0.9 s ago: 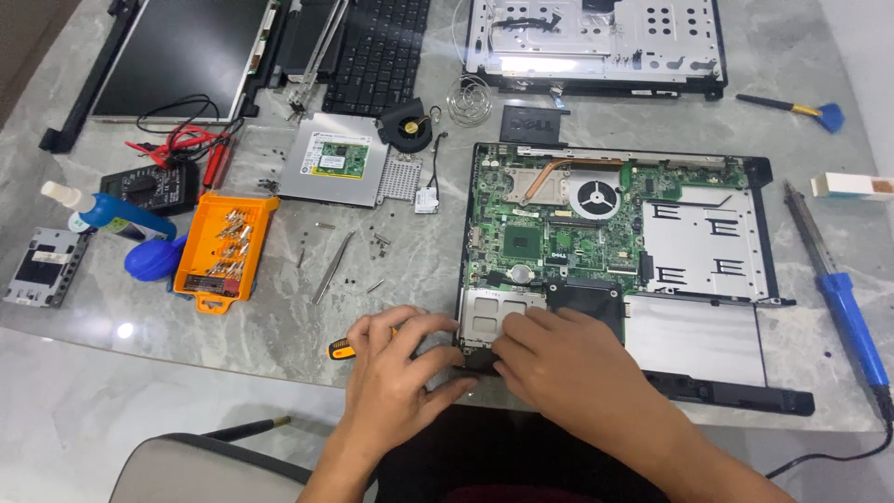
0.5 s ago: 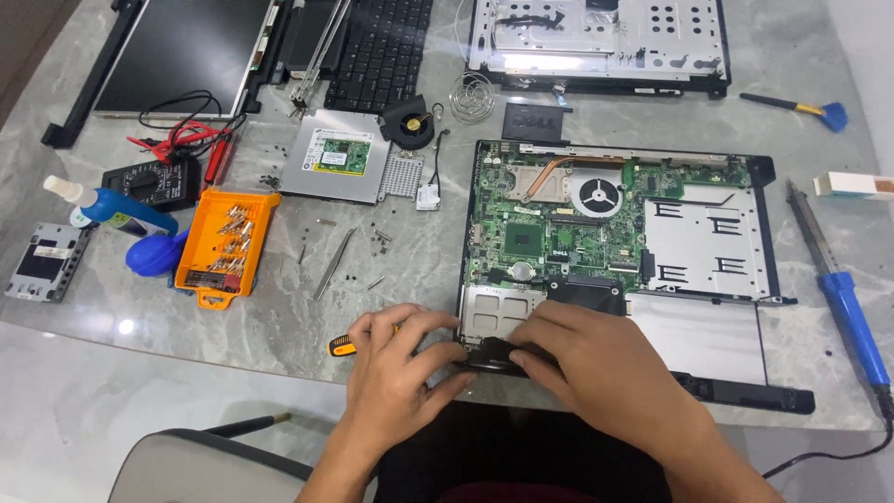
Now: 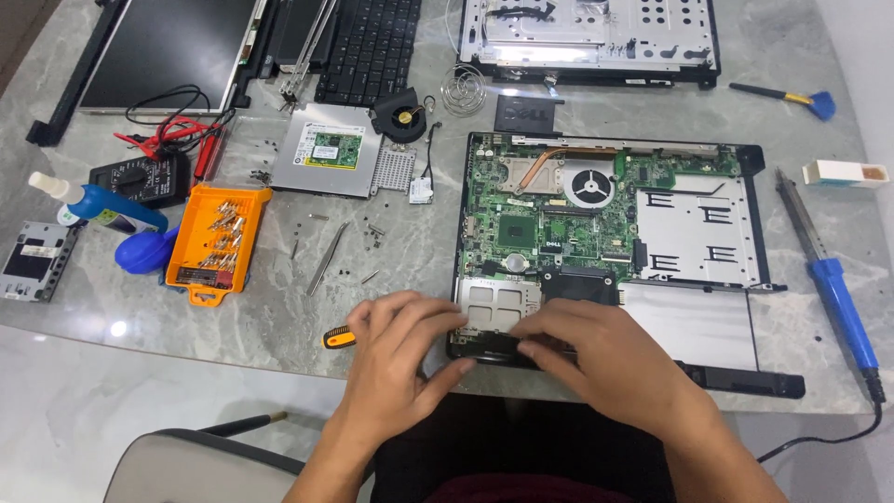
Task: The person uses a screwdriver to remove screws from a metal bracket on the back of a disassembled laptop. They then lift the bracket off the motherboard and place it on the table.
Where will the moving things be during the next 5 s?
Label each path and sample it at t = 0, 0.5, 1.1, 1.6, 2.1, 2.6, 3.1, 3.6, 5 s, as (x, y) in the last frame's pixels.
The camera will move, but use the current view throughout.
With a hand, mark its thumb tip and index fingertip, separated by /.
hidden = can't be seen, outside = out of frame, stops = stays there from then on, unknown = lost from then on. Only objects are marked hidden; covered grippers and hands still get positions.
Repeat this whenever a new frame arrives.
left hand: (475, 359)/(463, 318) (498, 355)/(491, 343) (507, 357)/(498, 348) (501, 331)/(498, 309) (482, 340)/(502, 291) (484, 304)/(498, 250) (466, 237)/(474, 202) (463, 235)/(474, 216) (471, 269)/(475, 211)
right hand: (522, 350)/(512, 336) (609, 348)/(598, 324) (610, 350)/(599, 331) (598, 344)/(588, 319) (537, 351)/(546, 265) (537, 347)/(540, 270) (520, 282)/(510, 230) (530, 350)/(519, 277) (536, 349)/(531, 289)

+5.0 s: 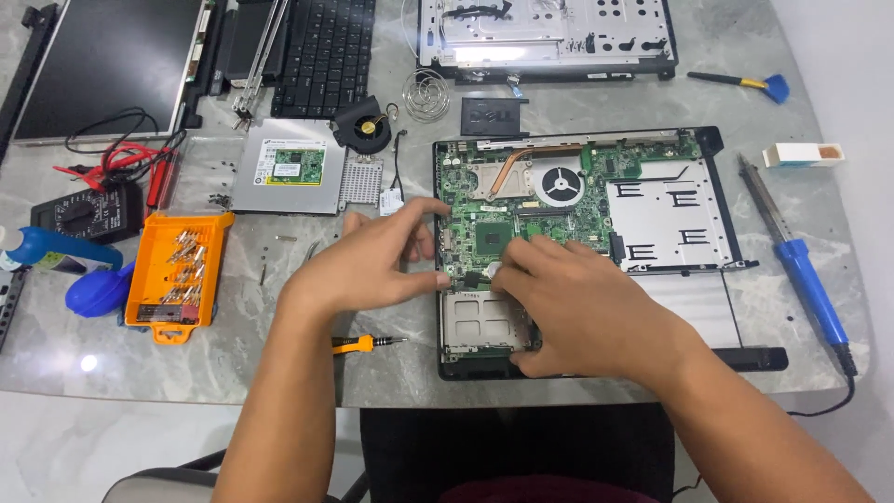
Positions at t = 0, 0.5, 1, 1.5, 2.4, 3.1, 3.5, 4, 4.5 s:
green laptop motherboard with metal bracket: (529, 232) (530, 231) (533, 232) (535, 232) (540, 239) (531, 242) (524, 251) stops
left hand: (447, 284)/(446, 223) (452, 393)/(432, 349) (443, 366)/(423, 344) (447, 373)/(419, 352) (454, 380)/(418, 344) (444, 383)/(441, 364) (424, 385)/(438, 362) (421, 384)/(440, 364) (429, 377)/(441, 371)
right hand: (519, 358)/(509, 298) (474, 357)/(467, 298) (465, 358)/(477, 306) (463, 352)/(471, 303) (468, 360)/(451, 354) (482, 361)/(455, 358) (465, 359)/(446, 360) (476, 361)/(450, 366) (457, 394)/(448, 371)

